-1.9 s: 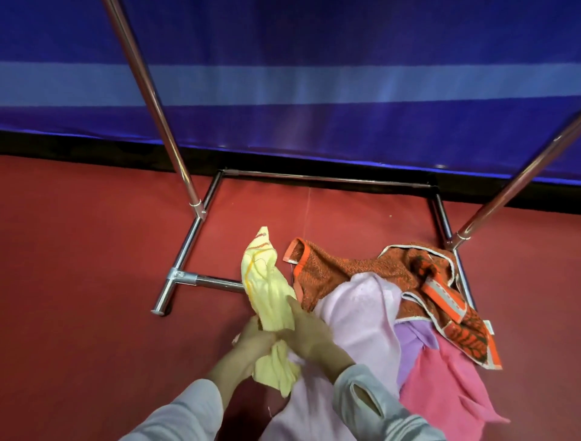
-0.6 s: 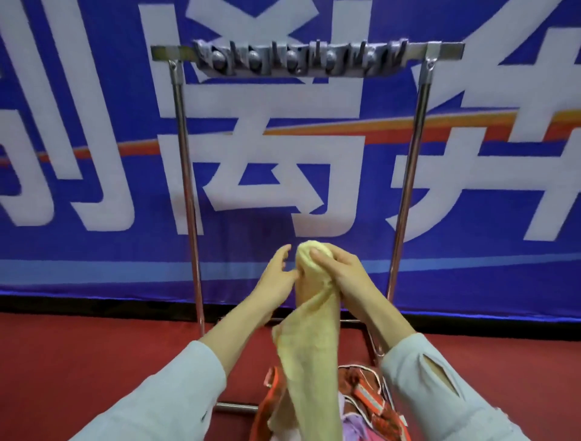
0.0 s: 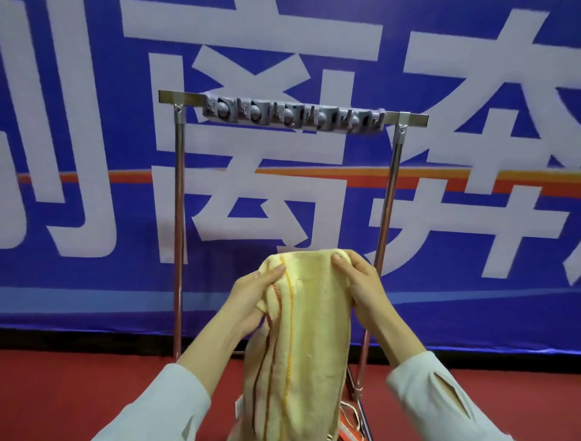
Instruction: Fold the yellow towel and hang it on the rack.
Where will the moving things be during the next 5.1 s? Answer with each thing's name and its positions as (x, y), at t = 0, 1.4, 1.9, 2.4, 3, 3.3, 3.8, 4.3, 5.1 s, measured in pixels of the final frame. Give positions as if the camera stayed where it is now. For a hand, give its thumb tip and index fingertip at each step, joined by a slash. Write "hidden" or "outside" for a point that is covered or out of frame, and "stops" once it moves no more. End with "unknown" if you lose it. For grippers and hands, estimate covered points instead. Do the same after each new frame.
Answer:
yellow towel with orange stripes: (301, 346) (297, 377) (285, 372) (297, 363) (291, 371) (295, 373) (285, 356) (295, 385) (301, 380)
left hand: (287, 271)/(290, 275) (290, 306)/(296, 308) (267, 288)/(274, 290) (289, 305)/(292, 306) (262, 298)/(266, 303) (306, 324)/(305, 316) (259, 293)/(261, 287) (325, 336)/(319, 321) (297, 310)/(300, 318)
right hand: (333, 253)/(324, 255) (301, 314)/(300, 306) (315, 320)/(316, 328) (306, 316)/(304, 309) (312, 328)/(310, 323) (302, 311)/(300, 307) (326, 330)/(319, 332) (313, 305)/(311, 309) (332, 303)/(328, 291)

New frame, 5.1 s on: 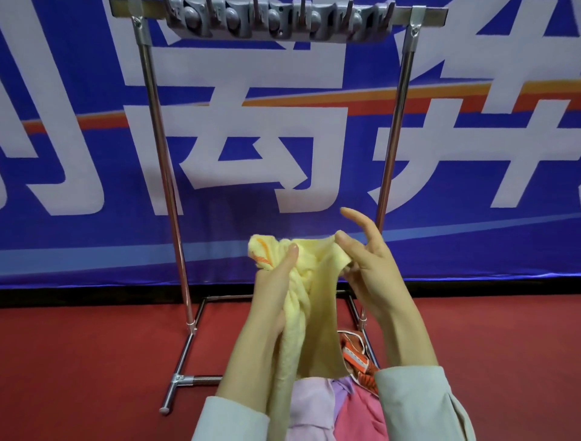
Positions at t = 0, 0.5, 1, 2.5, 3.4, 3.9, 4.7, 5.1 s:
yellow towel with orange stripes: (307, 314) (303, 316) (301, 325) (309, 326) (285, 338) (271, 304) (293, 335) (292, 328)
left hand: (299, 246)/(303, 255) (299, 248)/(299, 244) (318, 272)/(312, 260) (292, 242)/(308, 257) (198, 239)/(208, 259) (207, 240)/(222, 258) (211, 243)/(220, 268) (267, 239)/(272, 261)
right hand: (336, 235)/(331, 223) (311, 252)/(308, 247) (307, 258)/(308, 257) (303, 265)/(314, 269) (334, 301)/(364, 313) (368, 281)/(372, 266) (372, 249)/(370, 255) (333, 268)/(314, 253)

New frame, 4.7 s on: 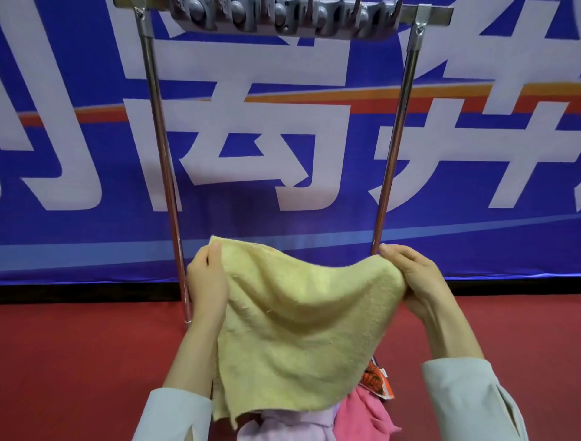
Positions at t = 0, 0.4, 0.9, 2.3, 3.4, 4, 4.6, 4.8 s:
yellow towel with orange stripes: (298, 332) (297, 325) (299, 329) (287, 323) (288, 325) (279, 341) (313, 318) (309, 330)
left hand: (215, 239)/(224, 264) (272, 235)/(277, 257) (301, 245)/(314, 252) (261, 244)/(274, 246) (287, 245)/(265, 236) (300, 257)/(296, 255) (306, 258)/(299, 251) (309, 259)/(303, 249)
right hand: (377, 246)/(375, 253) (338, 265)/(320, 249) (306, 246)/(308, 256) (331, 266)/(350, 275) (322, 271)/(301, 266) (298, 265)/(291, 264) (316, 259)/(327, 235) (320, 256)/(331, 233)

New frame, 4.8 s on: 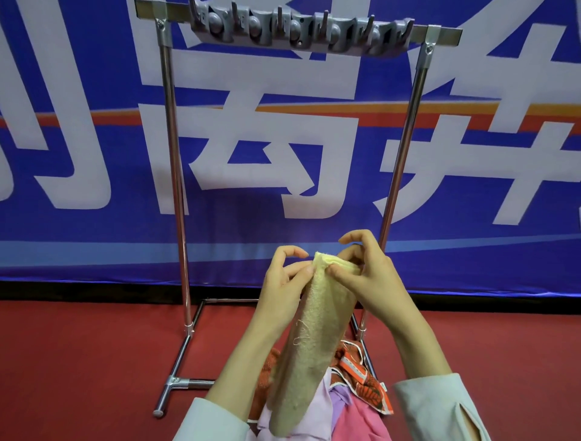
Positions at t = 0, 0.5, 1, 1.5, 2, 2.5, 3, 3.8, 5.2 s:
yellow towel with orange stripes: (313, 338) (316, 333) (323, 326) (333, 323) (311, 313) (310, 316) (314, 307) (332, 306) (308, 295)
left hand: (315, 267)/(310, 257) (320, 271)/(307, 251) (326, 263)/(301, 230) (339, 324)/(343, 314) (322, 277)/(326, 273) (307, 266)/(295, 264) (315, 271)/(299, 244) (326, 274)/(338, 287) (306, 274)/(316, 282)
right hand: (327, 265)/(338, 243) (330, 263)/(342, 234) (339, 254)/(325, 242) (363, 237)/(351, 235) (377, 260)/(357, 263) (325, 281)/(325, 260) (318, 285)/(329, 269) (339, 253)/(340, 253) (319, 285)/(317, 272)

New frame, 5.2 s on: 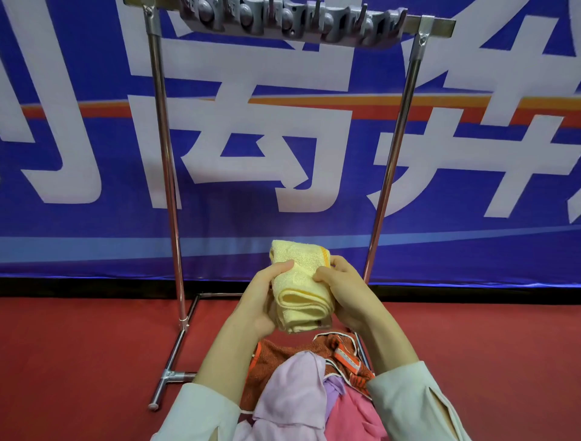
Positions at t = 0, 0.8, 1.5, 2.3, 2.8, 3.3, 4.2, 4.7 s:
yellow towel with orange stripes: (301, 286) (319, 290) (310, 293) (316, 308) (304, 312) (310, 309) (209, 68) (191, 57)
left hand: (299, 266)/(309, 274) (311, 292)/(318, 264) (301, 246)/(307, 252) (306, 257)/(309, 267) (316, 279)/(321, 276) (320, 277)/(312, 278) (164, 14)/(186, 44) (158, 11)/(168, 15)
right hand: (312, 277)/(311, 264) (329, 243)/(331, 243) (320, 243)/(338, 256) (316, 263)/(309, 264) (325, 253)/(309, 254) (327, 272)/(323, 278) (221, 5)/(207, 6) outside

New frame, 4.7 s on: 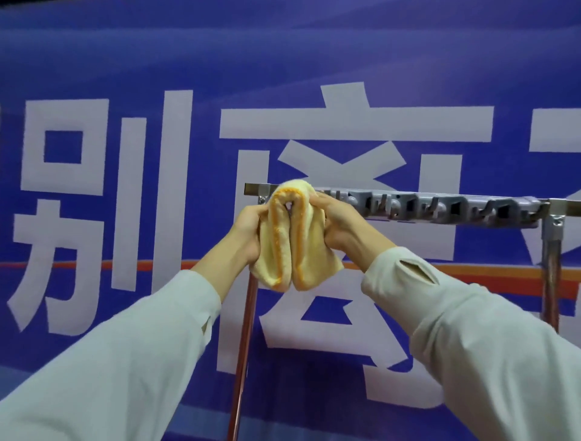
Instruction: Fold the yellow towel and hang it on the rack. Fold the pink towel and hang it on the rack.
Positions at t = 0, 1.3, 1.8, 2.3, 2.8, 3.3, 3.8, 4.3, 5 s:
left hand: (278, 210)/(288, 216) (284, 235)/(292, 234) (285, 256)/(286, 235) (289, 304)/(291, 260) (319, 389)/(318, 341) outside outside outside outside
right hand: (304, 196)/(298, 193) (294, 237)/(299, 221) (297, 263)/(303, 236) (304, 309)/(309, 253) (375, 408)/(363, 346) outside outside outside outside

